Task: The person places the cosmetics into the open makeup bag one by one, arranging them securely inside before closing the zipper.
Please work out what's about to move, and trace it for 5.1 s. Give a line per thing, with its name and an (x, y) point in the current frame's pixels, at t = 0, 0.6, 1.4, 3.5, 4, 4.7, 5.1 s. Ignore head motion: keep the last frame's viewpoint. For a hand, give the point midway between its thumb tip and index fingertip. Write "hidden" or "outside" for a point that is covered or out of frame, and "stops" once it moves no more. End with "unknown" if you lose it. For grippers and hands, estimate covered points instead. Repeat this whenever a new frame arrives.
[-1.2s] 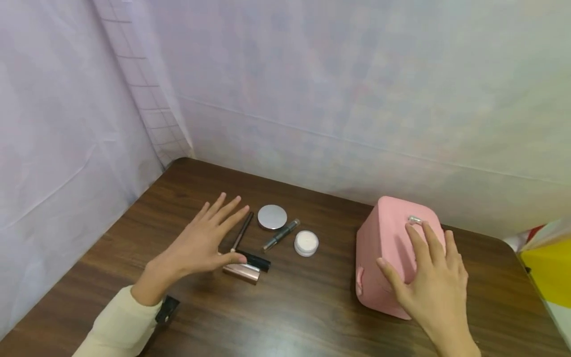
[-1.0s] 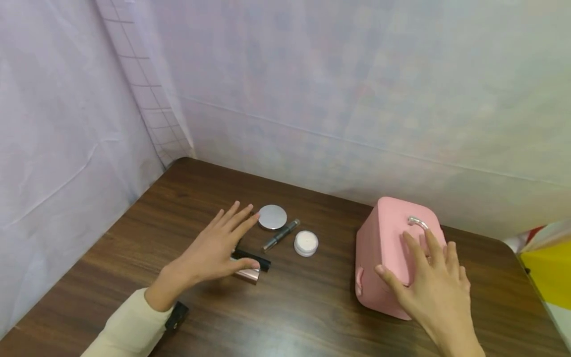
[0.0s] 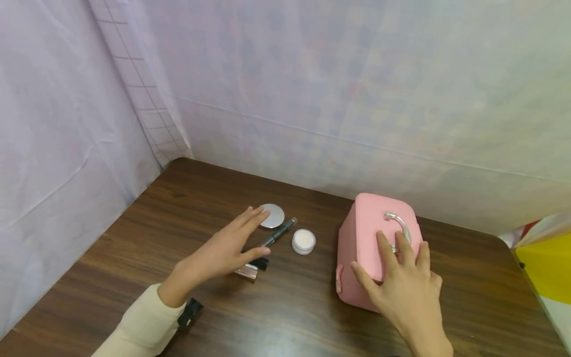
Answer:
pink makeup bag: (377, 253) (363, 252) (361, 251) hidden (377, 259) stops
left hand: (277, 229) (267, 243) (254, 266) (247, 272) stops
right hand: (373, 248) (359, 247) (359, 247) unknown

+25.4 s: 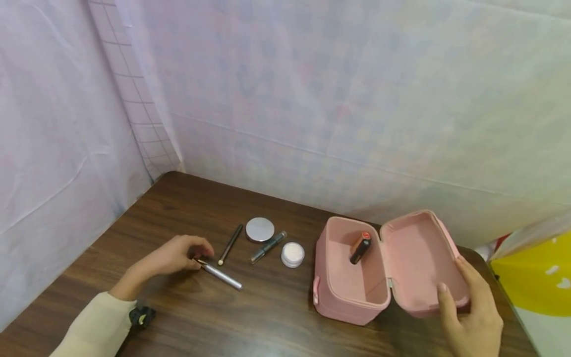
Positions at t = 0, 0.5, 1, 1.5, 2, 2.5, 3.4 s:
left hand: (217, 259) (211, 268) (212, 272) (219, 272) (226, 268) (230, 260) unknown

